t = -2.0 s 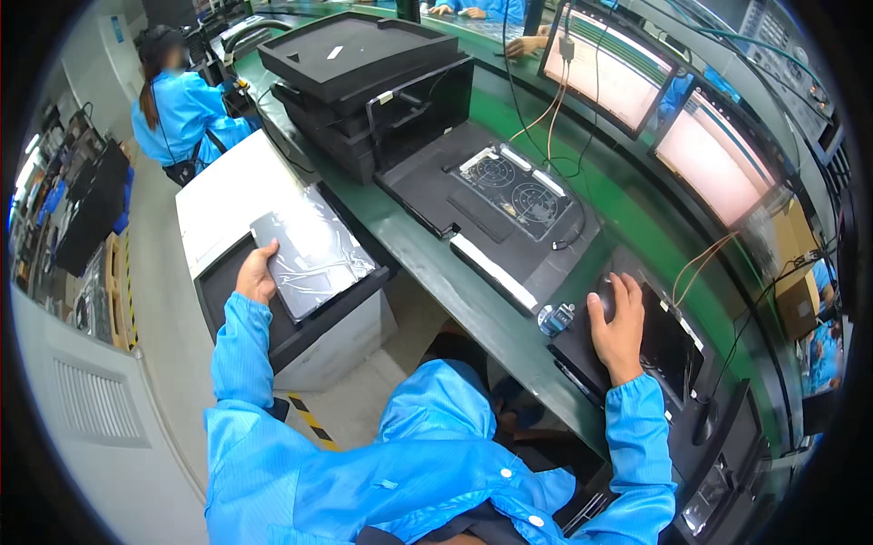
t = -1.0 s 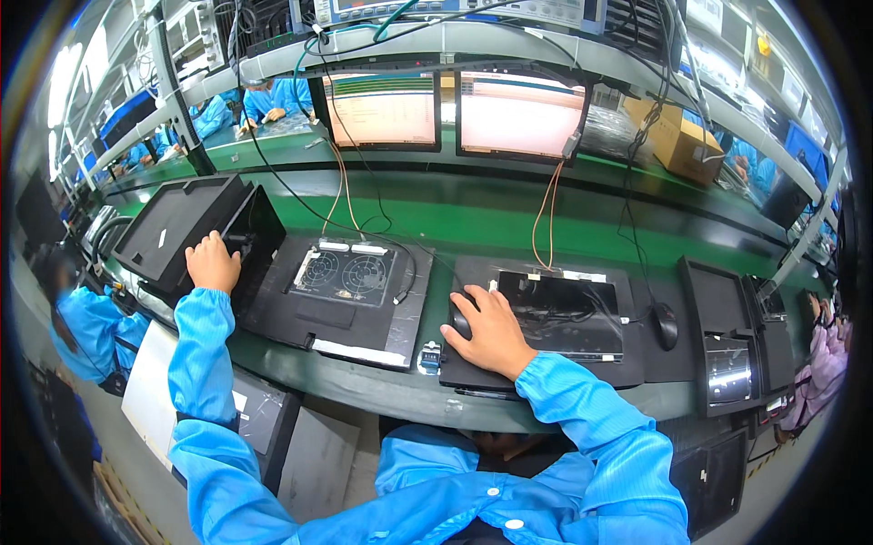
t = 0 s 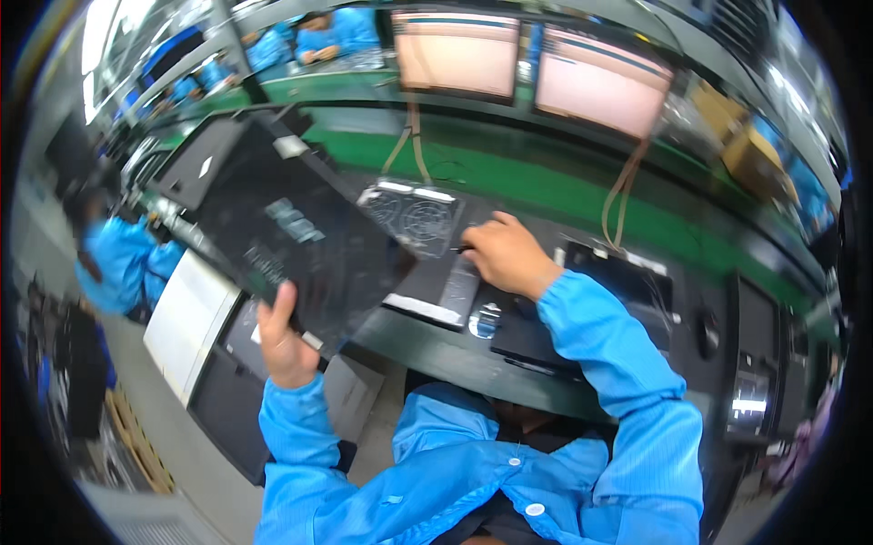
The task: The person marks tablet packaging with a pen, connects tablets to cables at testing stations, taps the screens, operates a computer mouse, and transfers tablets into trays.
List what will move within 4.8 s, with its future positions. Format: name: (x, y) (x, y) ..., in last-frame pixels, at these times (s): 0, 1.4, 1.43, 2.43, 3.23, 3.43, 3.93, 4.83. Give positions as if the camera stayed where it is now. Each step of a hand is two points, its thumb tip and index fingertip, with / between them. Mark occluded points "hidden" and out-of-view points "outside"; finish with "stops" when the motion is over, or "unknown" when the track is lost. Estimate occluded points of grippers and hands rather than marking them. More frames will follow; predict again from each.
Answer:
film-wrapped tablet: (303, 234) hidden hidden (218, 146) stops
film-wrapped tablet: (750, 405) (750, 405) (750, 405) (737, 398) (708, 374) (561, 372) (345, 315) (359, 297)
black cable with black plug: (461, 249) hidden hidden hidden hidden (474, 270) (445, 249) (441, 303)
left hand: (284, 292)/(283, 271) (469, 383)/(497, 397) (475, 391)/(500, 397) (573, 397)/(572, 395) (623, 461)/(631, 395) (571, 421)/(566, 403) (327, 354)/(336, 333) (339, 333)/(347, 309)
right hand: (470, 257)/(468, 245) (705, 404)/(715, 396) (717, 407)/(727, 402) (752, 368)/(758, 369) (798, 320)/(765, 350) (631, 292)/(624, 305) (452, 256)/(454, 239) (447, 313)/(445, 297)

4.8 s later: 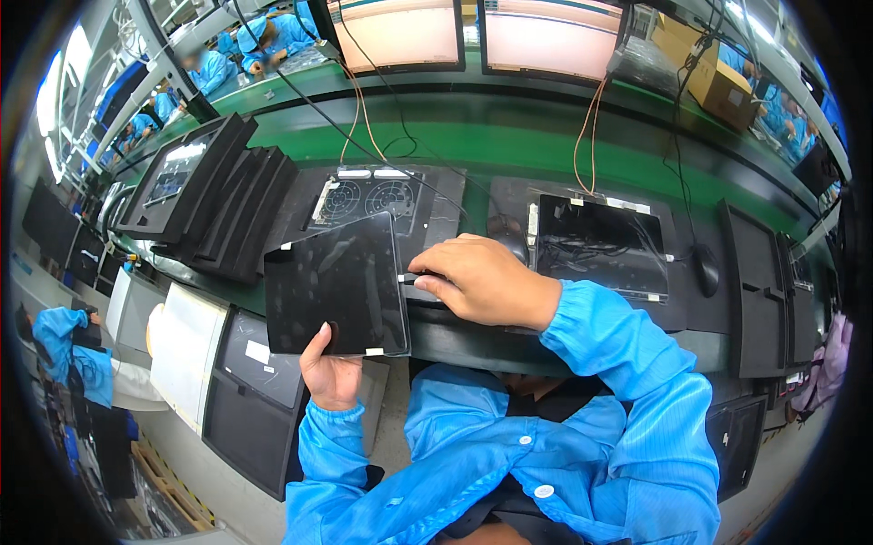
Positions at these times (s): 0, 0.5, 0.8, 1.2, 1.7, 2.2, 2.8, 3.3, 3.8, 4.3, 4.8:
film-wrapped tablet: (336, 290) (349, 237) (363, 216) (369, 216) (366, 209) (373, 213) stops
black cable with black plug: (412, 279) (439, 205) stops
left hand: (323, 331)/(327, 305) (345, 257)/(357, 247) (355, 241)/(372, 263) (324, 271)/(309, 216) (322, 256)/(309, 217) (320, 251)/(305, 220) (300, 230)/(299, 214) (304, 229)/(296, 215) (305, 232)/(296, 217) (300, 230)/(292, 219) (294, 230)/(288, 223)
right hand: (422, 289)/(418, 273) (413, 282)/(428, 232) (418, 262)/(432, 213) (404, 270)/(420, 227) (395, 271)/(412, 229) (529, 310)/(529, 244) (710, 374)/(738, 352) (715, 366)/(734, 353) stops

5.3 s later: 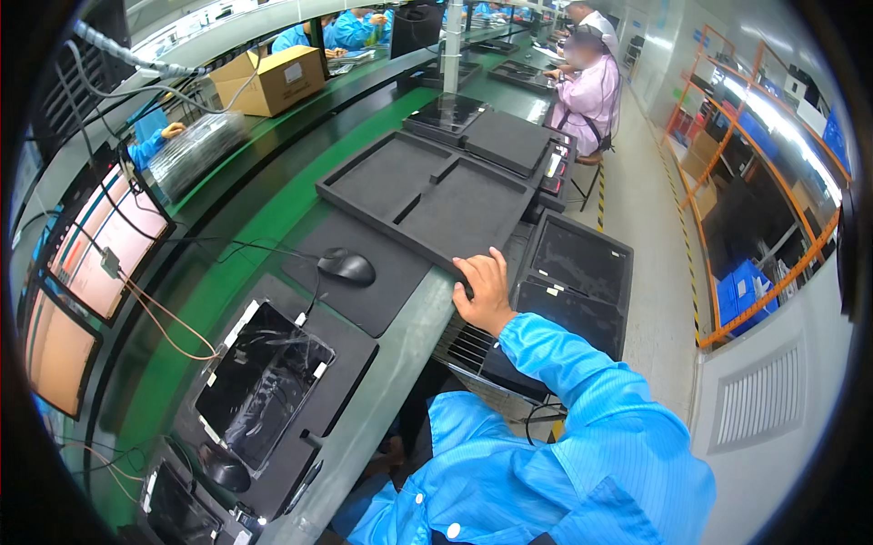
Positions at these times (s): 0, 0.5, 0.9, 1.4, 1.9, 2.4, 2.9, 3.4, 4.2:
black foam tray: (424, 199) (428, 183) (429, 183) (514, 114) hidden hidden hidden hidden hidden
black cable with white plug: (301, 319) (301, 319) (301, 319) (301, 319) (301, 319) (301, 319) (301, 319) (301, 319) (299, 299)
right hand: (462, 290)/(458, 264) (479, 257)/(473, 236) (488, 249)/(490, 230) (509, 234)/(520, 216) (354, 542)/outside (357, 524)/(340, 527) (351, 509)/(336, 507) (344, 365)/(331, 355) (313, 289)/(300, 283)

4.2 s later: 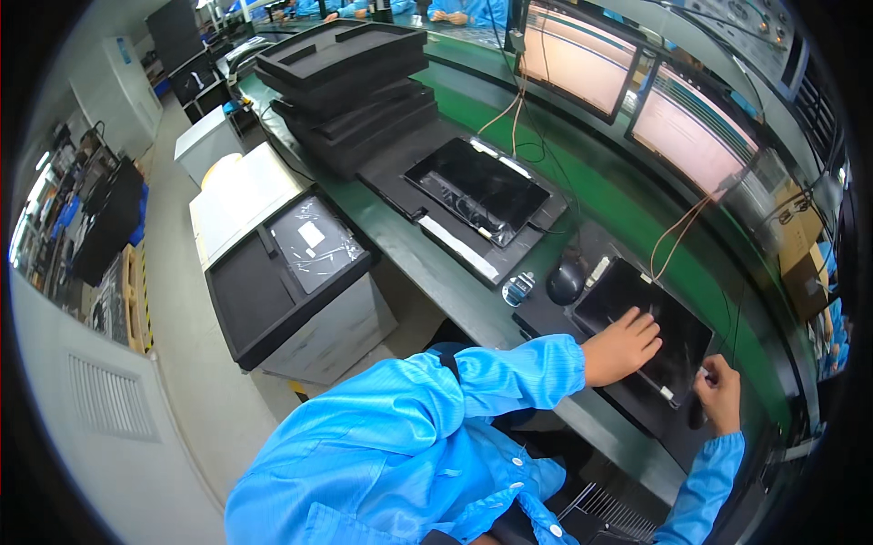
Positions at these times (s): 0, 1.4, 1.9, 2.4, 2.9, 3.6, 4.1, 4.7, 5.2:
film-wrapped tablet: (645, 330) (251, 292) stops
film-wrapped tablet: hidden hidden hidden hidden outside outside outside (549, 319) (538, 286)
black cable with white plug: (704, 373) (666, 380) (666, 380) (666, 380) (666, 380) (666, 380) (666, 380) (657, 376) (613, 357)
left hand: (638, 370)/(660, 339) (413, 312)/(417, 301) (563, 414)/(574, 408) (553, 408)/(567, 404) (551, 404)/(565, 401) (550, 449)/(561, 450) (526, 517)/(573, 496) (512, 347)/(533, 329) (499, 306)/(517, 298)
right hand: (702, 381)/(708, 369) (689, 403)/(708, 388) (691, 402)/(707, 387) (691, 400)/(711, 387) (710, 441)/(715, 443) outside outside (655, 385)/(663, 370) (606, 372)/(614, 359)

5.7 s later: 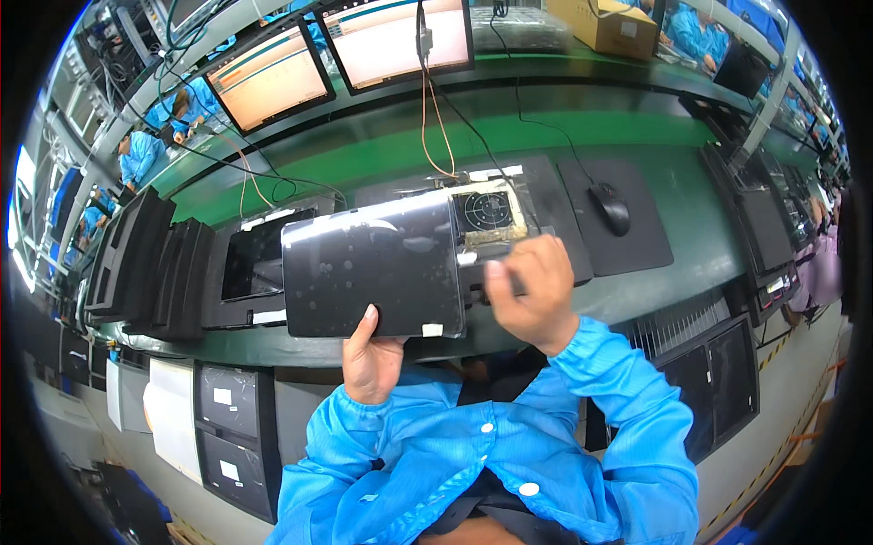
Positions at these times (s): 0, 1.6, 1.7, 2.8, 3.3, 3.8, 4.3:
film-wrapped tablet: (372, 267) (474, 218) stops
black foam tray: (120, 252) (120, 252) (120, 252) hidden hidden hidden (111, 274)
black foam tray: (235, 439) (235, 439) (235, 439) (253, 432) (242, 436) stops
black pen: (417, 322) (417, 322) (418, 324) (254, 388) (250, 444) (246, 466) (126, 292)
black cable with white plug: (468, 259) (557, 209) stops
left hand: (370, 312)/(384, 291) (342, 345)/(326, 335) (285, 380)/(273, 376) (243, 500)/(232, 500) stops
right hand: (478, 277)/(483, 264) (468, 317)/(461, 301) (456, 326)/(447, 311) (241, 402)/(245, 402) (240, 457)/(238, 455) (238, 479)/(236, 477) (120, 315)/(111, 294)

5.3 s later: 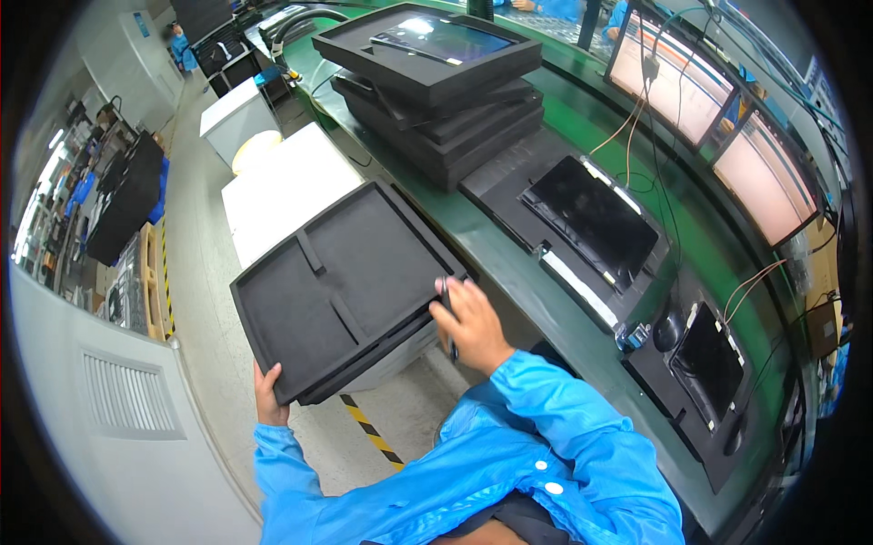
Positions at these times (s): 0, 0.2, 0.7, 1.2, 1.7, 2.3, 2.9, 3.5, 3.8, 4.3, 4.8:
film-wrapped tablet: (589, 221) (589, 221) (589, 221) (589, 221) (589, 221) (589, 221) (596, 222) (665, 270) (714, 483) outside hidden
black foam tray: (348, 283) (355, 288) (357, 294) (331, 297) (354, 300) (354, 300) (354, 300) (354, 300) hidden hidden hidden
black foam tray: (368, 357) (368, 357) (366, 357) (364, 351) (491, 390) (491, 390) (491, 390) hidden hidden hidden hidden
black pen: (449, 320) (485, 338) (474, 290) (446, 304) (603, 394) (606, 356) (603, 369) stops
black cable with black plug: (650, 273) (650, 273) (650, 273) (650, 273) (650, 273) (650, 273) (639, 261) hidden hidden hidden (691, 306)
left hand: (274, 367)/(267, 343) (291, 387)/(274, 348) (263, 363)/(279, 353) (228, 358)/(242, 353) (546, 324)/(558, 295) (585, 278)/(596, 248) (576, 255)/(578, 262) (625, 323)/(638, 297) (627, 474)/(648, 462) (650, 441)/(654, 441) (637, 452)/(649, 448)
right hand: (452, 328)/(438, 310) (462, 340)/(468, 322) (456, 295)/(461, 290) (434, 310)/(447, 281) (616, 394)/(627, 379) (606, 379)/(621, 381) (637, 271)/(641, 264) (717, 346)/(720, 316) (712, 519)/(711, 506) outside (753, 451)/(759, 447)

